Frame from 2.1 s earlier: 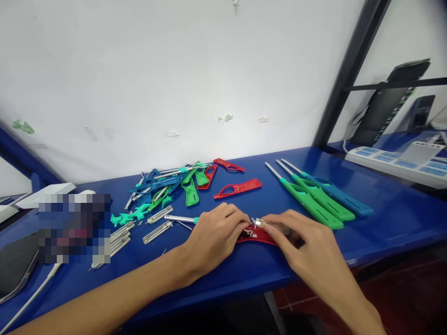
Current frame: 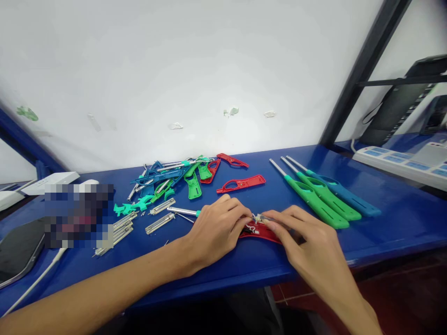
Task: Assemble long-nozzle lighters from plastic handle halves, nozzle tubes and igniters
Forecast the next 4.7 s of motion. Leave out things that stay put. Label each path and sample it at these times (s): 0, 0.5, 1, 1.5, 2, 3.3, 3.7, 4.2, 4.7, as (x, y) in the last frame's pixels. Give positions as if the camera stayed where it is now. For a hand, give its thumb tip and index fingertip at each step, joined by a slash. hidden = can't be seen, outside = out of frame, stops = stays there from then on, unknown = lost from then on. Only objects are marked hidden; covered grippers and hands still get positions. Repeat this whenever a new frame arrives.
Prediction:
left hand: (249, 217)/(251, 220) (248, 218)/(250, 224) (248, 219)/(251, 224) (248, 218)/(251, 223) (239, 213)/(249, 212) (240, 220)/(258, 217) (240, 218)/(257, 217) (239, 218)/(257, 217) (245, 220)/(258, 221)

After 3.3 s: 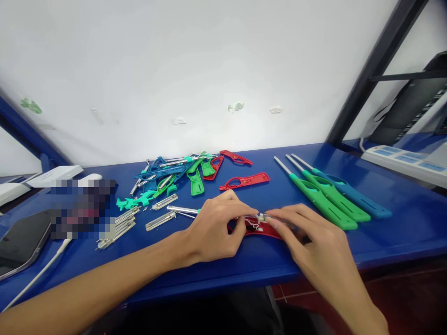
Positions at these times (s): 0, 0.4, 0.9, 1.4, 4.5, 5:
teal plastic trigger: hidden hidden hidden hidden (145, 199) (188, 213)
clear fuel tank with thin hose: (270, 219) (270, 218) (270, 218) (270, 219) (281, 220) (281, 220)
left hand: (243, 217)/(262, 215) (243, 215)/(261, 214) (243, 215)/(261, 215) (249, 218)/(262, 219) (144, 197)/(140, 197) unknown

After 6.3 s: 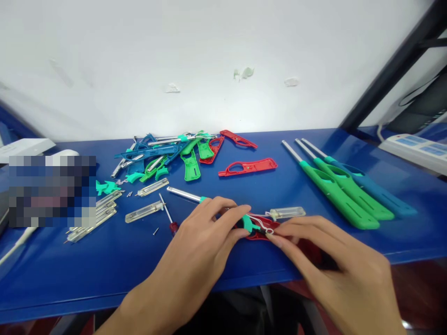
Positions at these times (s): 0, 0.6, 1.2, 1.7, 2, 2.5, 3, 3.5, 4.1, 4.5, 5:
red lighter handle half with metal nozzle: (261, 228) (260, 229) (262, 234) (262, 234) (262, 235) (262, 238) (261, 240) (263, 242) (260, 242) (262, 242) (265, 247)
teal plastic trigger: (249, 224) (254, 225) (256, 225) (257, 226) (256, 228) (258, 229) (260, 231) (254, 225) (255, 229) (259, 233) (261, 235)
left hand: (243, 225)/(252, 209) (247, 226)/(257, 215) (247, 227)/(258, 218) (241, 231)/(262, 216) (248, 231)/(261, 217) (235, 241)/(266, 216) (237, 240)/(267, 220) (236, 244)/(277, 228) (243, 238)/(268, 204) (236, 241)/(274, 202) (236, 247)/(283, 211)
right hand: (280, 236)/(279, 237) (270, 232)/(269, 235) (272, 229)/(271, 235) (269, 234)/(272, 233) (270, 234)/(274, 234) (270, 236)/(275, 238) (270, 240)/(273, 239) (270, 240)/(272, 238) (270, 242)/(268, 238) (272, 244)/(269, 240) (275, 243)/(270, 232)

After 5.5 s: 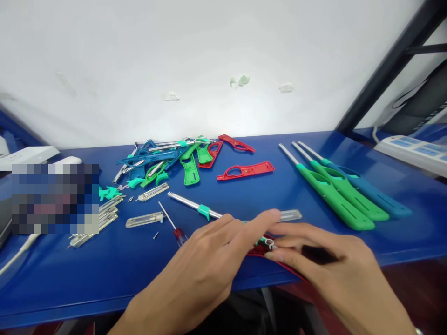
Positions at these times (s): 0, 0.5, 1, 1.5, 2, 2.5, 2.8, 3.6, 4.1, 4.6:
red lighter handle half with metal nozzle: (260, 249) (264, 255) (261, 255) (258, 255) (253, 242) (249, 244) (262, 248) (262, 245) (262, 255) (262, 257)
teal plastic trigger: (260, 240) (259, 245) (254, 243) (255, 246) (252, 234) (253, 239) (256, 239) (256, 236) (256, 247) (258, 248)
left hand: (237, 250)/(276, 218) (238, 252)/(274, 218) (230, 225)/(248, 221) (224, 225)/(243, 234) (223, 226)/(240, 230) (223, 227)/(241, 231) (231, 230)/(245, 238) (232, 228)/(244, 233) (226, 231)/(247, 239) (223, 234)/(249, 240)
right hand: (270, 249)/(266, 238) (269, 257)/(267, 253) (268, 258)/(264, 247) (272, 263)/(251, 245) (266, 259)/(245, 249) (274, 250)/(253, 237) (285, 252)/(279, 244) (280, 235)/(279, 240) (277, 255)/(280, 258) (288, 261)/(277, 258)

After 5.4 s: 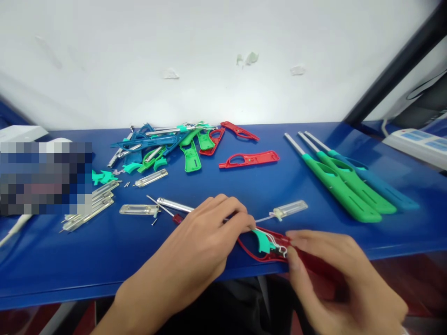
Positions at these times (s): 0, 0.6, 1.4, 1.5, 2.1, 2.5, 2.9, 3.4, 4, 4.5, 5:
left hand: (231, 228)/(254, 235) (233, 229)/(254, 236) (236, 225)/(252, 234) (237, 224)/(252, 234) (229, 244)/(251, 249) (237, 241)/(252, 243) (236, 230)/(255, 245) (238, 226)/(254, 232) (239, 230)/(253, 239) (239, 228)/(252, 236) (240, 227)/(258, 236)
right hand: (293, 254)/(288, 245) (298, 252)/(264, 242) (287, 261)/(258, 244) (280, 260)/(257, 244) (291, 258)/(257, 252) (292, 258)/(257, 249) (300, 259)/(258, 251) (295, 259)/(261, 249) (296, 258)/(261, 250) (299, 261)/(260, 248) (297, 259)/(264, 246)

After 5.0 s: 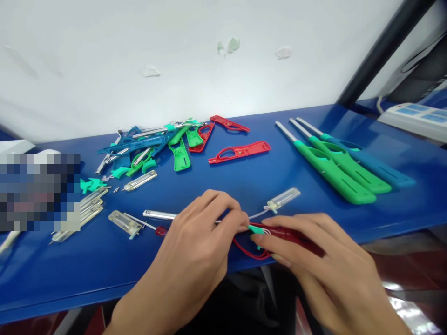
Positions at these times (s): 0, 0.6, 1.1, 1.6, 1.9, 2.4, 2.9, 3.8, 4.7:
left hand: (230, 222)/(248, 229) (225, 222)/(246, 228) (221, 225)/(245, 229) (226, 227)/(248, 230) (229, 227)/(245, 233) (222, 232)/(245, 233) (217, 231)/(245, 232) (213, 228)/(246, 228) (219, 233)/(248, 232)
right hand: (290, 248)/(254, 239) (290, 247)/(257, 239) (290, 248)/(255, 239) (288, 250)/(257, 241) (289, 250)/(257, 240) (285, 249)/(257, 238) stops

